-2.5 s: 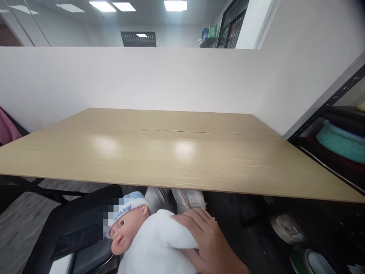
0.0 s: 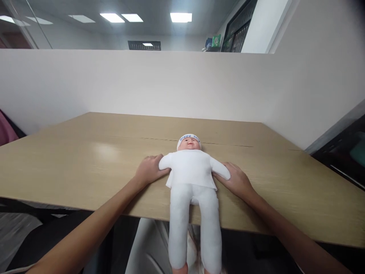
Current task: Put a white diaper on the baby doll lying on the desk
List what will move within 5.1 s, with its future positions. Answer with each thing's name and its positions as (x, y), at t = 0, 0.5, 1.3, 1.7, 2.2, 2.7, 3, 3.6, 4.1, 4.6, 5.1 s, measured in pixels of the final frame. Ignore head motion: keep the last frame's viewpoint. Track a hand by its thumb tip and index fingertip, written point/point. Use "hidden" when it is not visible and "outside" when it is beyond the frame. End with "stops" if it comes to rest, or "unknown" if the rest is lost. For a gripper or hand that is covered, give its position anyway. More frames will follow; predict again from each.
baby doll in white outfit: (192, 180) (186, 154) (185, 143) stops
left hand: (169, 169)/(162, 165) (169, 148)/(163, 147) (164, 143)/(162, 136) (161, 143)/(160, 136) (148, 139)/(148, 142) (149, 140)/(149, 142) (149, 139)/(148, 143) (146, 139)/(147, 143) (142, 146)/(141, 142) (145, 167)/(142, 158) outside/(180, 261)
right hand: (215, 173)/(219, 171) (206, 152)/(207, 151) (205, 147)/(205, 141) unknown

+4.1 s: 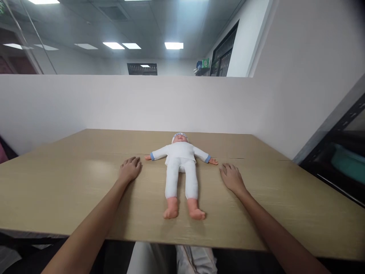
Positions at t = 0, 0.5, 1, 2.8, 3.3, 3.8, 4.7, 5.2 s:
white diaper: (196, 261) (196, 261) (196, 261) hidden (193, 263) (187, 256) (182, 250) (181, 252)
left hand: (140, 162)/(139, 158) (143, 184)/(139, 174) outside unknown
right hand: (221, 168)/(222, 164) (218, 202)/(222, 188) outside/(243, 266) unknown

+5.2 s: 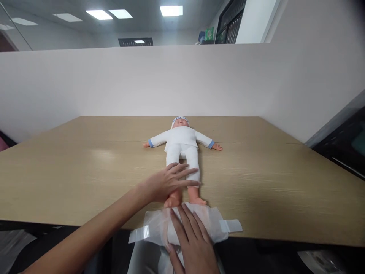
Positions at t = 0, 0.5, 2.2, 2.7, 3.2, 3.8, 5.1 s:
baby doll in white outfit: (182, 145) (183, 146) (169, 132) (176, 134) (182, 142) (180, 144) (177, 144)
white diaper: (182, 234) (186, 229) hidden (179, 174) (179, 174) (179, 174) (179, 169)
left hand: (169, 193)/(199, 184) (196, 182)/(205, 181) (186, 145)/(196, 137) (191, 150)/(196, 141) (190, 173)/(199, 158) (155, 178)/(166, 168) (164, 179)/(170, 174)
right hand: (175, 240)/(169, 212) (177, 235)/(172, 204) unknown

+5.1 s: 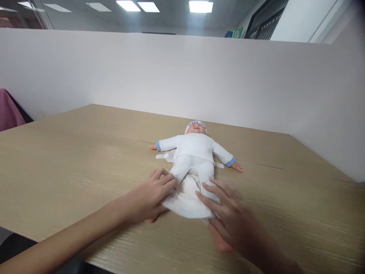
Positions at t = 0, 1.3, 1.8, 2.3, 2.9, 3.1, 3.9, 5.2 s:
white diaper: (190, 192) (192, 159) (190, 162) (191, 165) (189, 170) (189, 171) (189, 170) (190, 167)
left hand: (169, 201)/(178, 196) (188, 135)/(181, 144) (186, 140)/(183, 148) (185, 142)/(180, 145) (218, 165)/(211, 157) (219, 171)/(211, 157) (215, 171)/(211, 157) (208, 148)/(213, 147)
right hand: (210, 210)/(196, 195) (223, 133)/(221, 134) (202, 151)/(196, 142) (224, 166)/(224, 160) (219, 169)/(223, 171) (218, 169)/(224, 173) (220, 154)/(223, 164) (211, 153)/(208, 155)

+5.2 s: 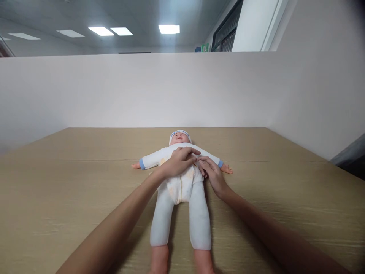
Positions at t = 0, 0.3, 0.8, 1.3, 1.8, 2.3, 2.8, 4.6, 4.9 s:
left hand: (196, 157)/(200, 155) (191, 162)/(200, 158) (182, 154)/(188, 149) (145, 175)/(142, 179) (150, 182)/(143, 184) (155, 162)/(152, 160) (159, 158)/(155, 156) (160, 160)/(157, 158) unknown
right hand: (200, 161)/(197, 163) (205, 160)/(205, 160) (196, 163)/(194, 156) (196, 165)/(193, 162) (179, 175)/(169, 166) (156, 173)/(162, 179) (174, 156)/(176, 158) (160, 172)/(161, 168) (175, 156)/(182, 160)

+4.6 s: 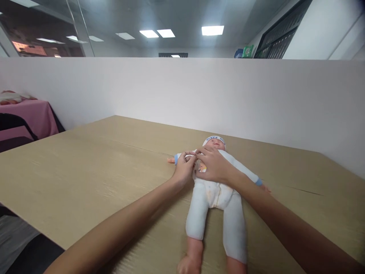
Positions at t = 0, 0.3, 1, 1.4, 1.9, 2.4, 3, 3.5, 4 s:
right hand: (196, 170)/(197, 166) (215, 159)/(220, 163) (211, 162)/(218, 171) (214, 162)/(220, 169) (215, 167)/(220, 166) (227, 189)/(225, 189) (229, 210)/(229, 207) (226, 207)/(225, 205) (227, 204)/(231, 199)

